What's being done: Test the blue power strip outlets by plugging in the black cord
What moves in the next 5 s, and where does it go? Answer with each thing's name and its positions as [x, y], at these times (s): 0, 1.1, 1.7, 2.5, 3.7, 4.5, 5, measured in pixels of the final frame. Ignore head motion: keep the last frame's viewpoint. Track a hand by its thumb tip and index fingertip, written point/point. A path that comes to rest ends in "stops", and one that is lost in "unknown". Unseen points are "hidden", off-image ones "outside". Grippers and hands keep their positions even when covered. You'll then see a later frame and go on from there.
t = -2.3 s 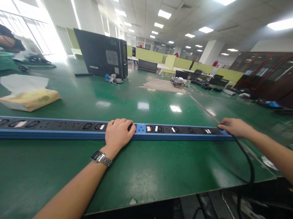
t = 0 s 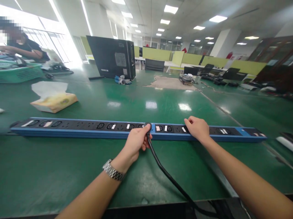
black power cord with three-pin plug: [148, 127] [119, 122] [130, 115] [164, 126] [177, 128] [179, 128] [199, 127]
left hand: [149, 124]/[149, 136] [120, 122]/[117, 133] [132, 116]/[128, 131] [166, 123]/[165, 139] [149, 124]/[146, 124] stops
right hand: [185, 119]/[187, 125] [185, 119]/[187, 125] [185, 119]/[187, 125] [186, 118]/[187, 124] [172, 126]/[178, 129] [172, 126]/[184, 130] unknown

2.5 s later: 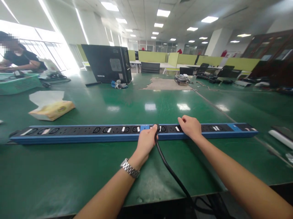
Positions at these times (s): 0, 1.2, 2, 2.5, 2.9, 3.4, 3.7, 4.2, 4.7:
black power cord with three-pin plug: [157, 128] [171, 129] [172, 129] [192, 127] [207, 126] [233, 126] [230, 124] [231, 127] [241, 126]
left hand: [158, 125]/[157, 141] [144, 127]/[142, 128] stops
right hand: [179, 118]/[181, 125] [166, 127]/[172, 130] [166, 127]/[178, 131] unknown

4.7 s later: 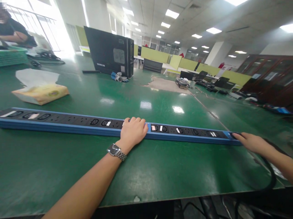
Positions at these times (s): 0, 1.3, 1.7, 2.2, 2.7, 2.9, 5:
black power cord with three-pin plug: [234, 135] [235, 136] [237, 136] [233, 134] [231, 135] [233, 133] [186, 121]
right hand: [234, 136]/[237, 141] [233, 135]/[237, 141] [234, 134]/[239, 142] [232, 133]/[237, 140] [230, 134]/[234, 139] [235, 130]/[239, 136] [193, 114]/[184, 136]

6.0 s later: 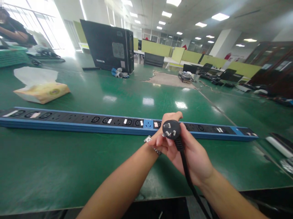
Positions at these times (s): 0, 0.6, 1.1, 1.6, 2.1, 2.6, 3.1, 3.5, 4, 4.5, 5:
black power cord with three-pin plug: [172, 130] [172, 130] [189, 128] [247, 132] [240, 129] [236, 129] [234, 126] [236, 128] [234, 128] [237, 120] [208, 128]
left hand: [182, 114]/[176, 120] [170, 108]/[161, 116] [166, 108]/[158, 115] [150, 120]/[145, 118] [149, 120]/[144, 121] stops
right hand: [183, 122]/[174, 145] [179, 125]/[172, 146] [196, 124]/[189, 140] [247, 129]/[251, 138] [237, 127]/[244, 134] [236, 126]/[241, 134] [234, 124]/[239, 130] [236, 125]/[241, 133] [233, 124]/[239, 131] [232, 120]/[238, 131] [209, 125]/[217, 133]

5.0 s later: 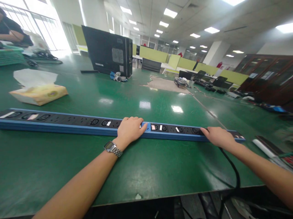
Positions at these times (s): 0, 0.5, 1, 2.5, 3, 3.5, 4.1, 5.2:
black power cord with three-pin plug: [202, 131] [175, 127] [173, 130] [145, 121] [148, 125] [129, 101] [117, 123] [149, 126]
left hand: [147, 124]/[143, 123] [147, 124]/[143, 124] [147, 123]/[143, 124] [148, 123]/[147, 135] [148, 122]/[147, 134] [128, 105]/[130, 123] [118, 121]/[111, 135] [152, 123]/[150, 136]
right hand: [203, 128]/[210, 135] [174, 122]/[182, 132] [170, 126]/[178, 133] [179, 120]/[180, 126] [179, 119]/[180, 125] [180, 119]/[181, 125] [180, 119]/[181, 125] [183, 117]/[183, 123]

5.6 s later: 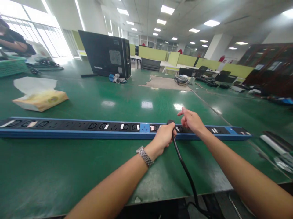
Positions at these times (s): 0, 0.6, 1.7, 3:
black power cord with three-pin plug: [171, 124] [173, 125] [173, 126] [229, 126]
left hand: [175, 121]/[177, 133] [146, 122]/[144, 123] stops
right hand: [179, 111]/[177, 119] [173, 122]/[170, 124] [174, 117]/[173, 119] [230, 126]/[226, 127]

